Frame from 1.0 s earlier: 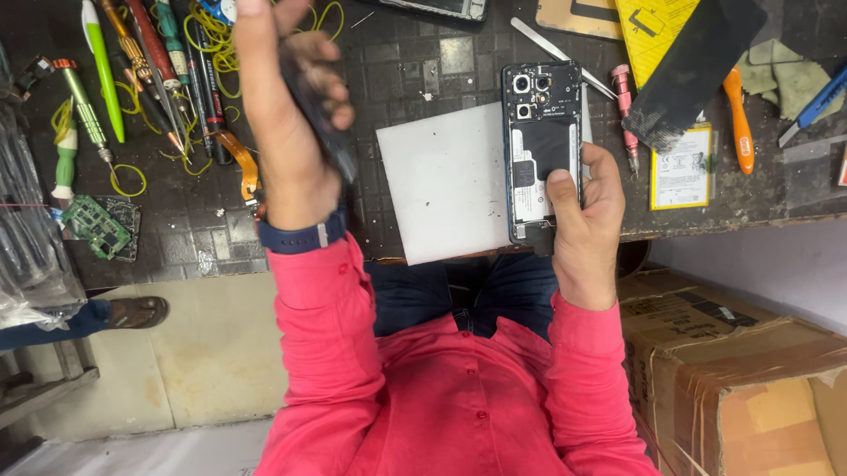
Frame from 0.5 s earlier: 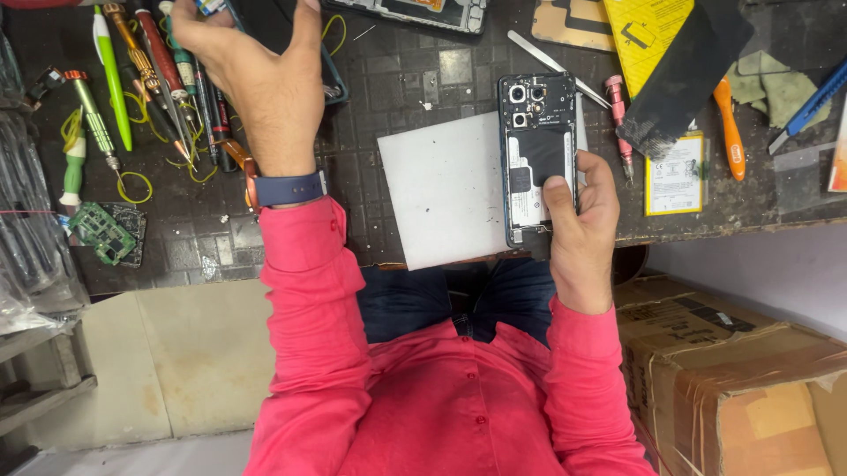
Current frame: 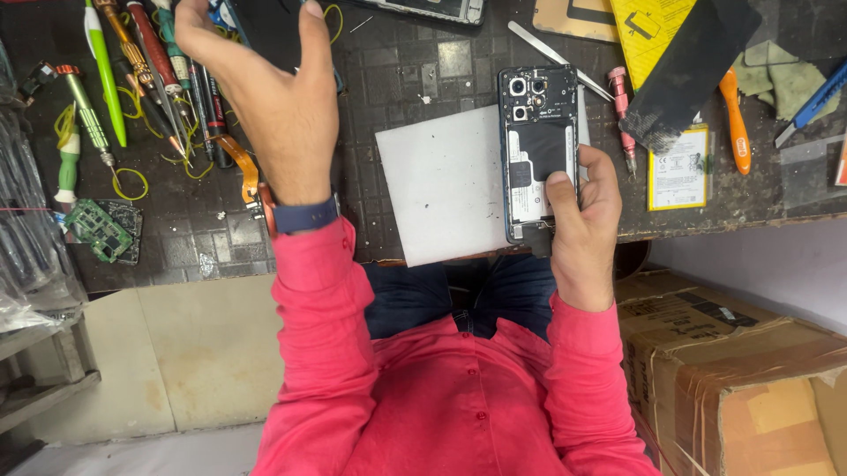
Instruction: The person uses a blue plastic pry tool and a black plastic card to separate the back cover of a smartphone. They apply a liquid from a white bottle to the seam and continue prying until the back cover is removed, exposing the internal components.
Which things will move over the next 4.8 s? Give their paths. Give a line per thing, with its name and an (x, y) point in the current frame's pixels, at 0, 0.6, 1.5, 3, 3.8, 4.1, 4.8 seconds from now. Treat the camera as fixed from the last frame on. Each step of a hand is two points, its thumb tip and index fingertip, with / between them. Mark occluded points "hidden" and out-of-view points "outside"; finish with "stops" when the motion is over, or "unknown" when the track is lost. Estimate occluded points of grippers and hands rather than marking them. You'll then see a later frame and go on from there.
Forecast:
opened smartphone with cracked screen: (539, 155) (546, 154) (538, 146) (481, 163) (497, 170) (506, 179) (492, 180)
blue-edged black phone back cover: (279, 36) (293, 48) stops
left hand: (308, 8)/outside (486, 189)/(466, 145) (437, 171)/(437, 147) (470, 160)/(485, 147) (482, 192)/(501, 168) (482, 194)/(496, 152) (505, 211)/(493, 156)
right hand: (554, 172)/(561, 150) (583, 175)/(570, 154) (557, 198)/(574, 138) (501, 218)/(522, 195) (470, 248)/(542, 169) (488, 254)/(541, 168) (474, 243)/(550, 179)

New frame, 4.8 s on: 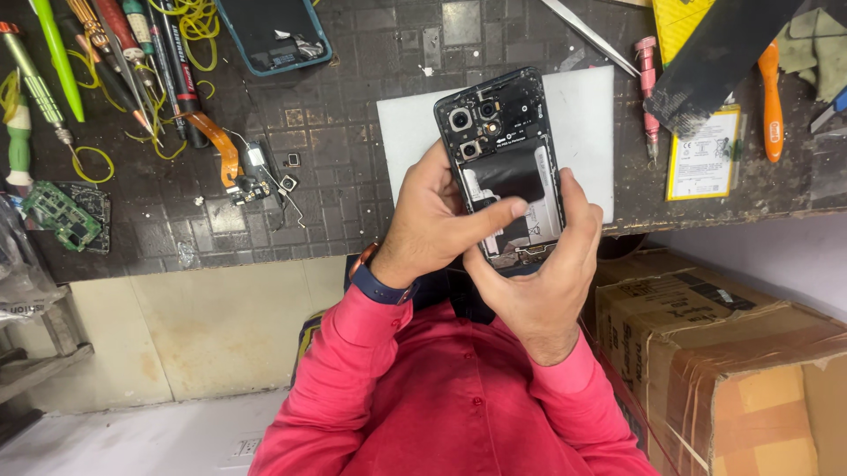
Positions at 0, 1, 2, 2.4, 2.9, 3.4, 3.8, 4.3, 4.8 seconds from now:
opened smartphone with cracked screen: (503, 169) (484, 190) (480, 176) (482, 173) (481, 171) (485, 171) (430, 196) (438, 197) (449, 217)
left hand: (516, 205)/(505, 142) (457, 131)/(490, 135) (456, 129)/(491, 135) (437, 124)/(481, 132) (437, 121)/(476, 123) (430, 119)/(477, 101) (349, 114)/(481, 87) (361, 122)/(494, 100) (432, 192)/(504, 152)
right hand: (478, 236)/(571, 173) (470, 258)/(549, 182) (481, 289)/(546, 165) (517, 269)/(545, 168) (519, 265)/(558, 172) (520, 270)/(570, 238) (444, 306)/(441, 304) (439, 311)/(434, 314) (489, 223)/(500, 217)

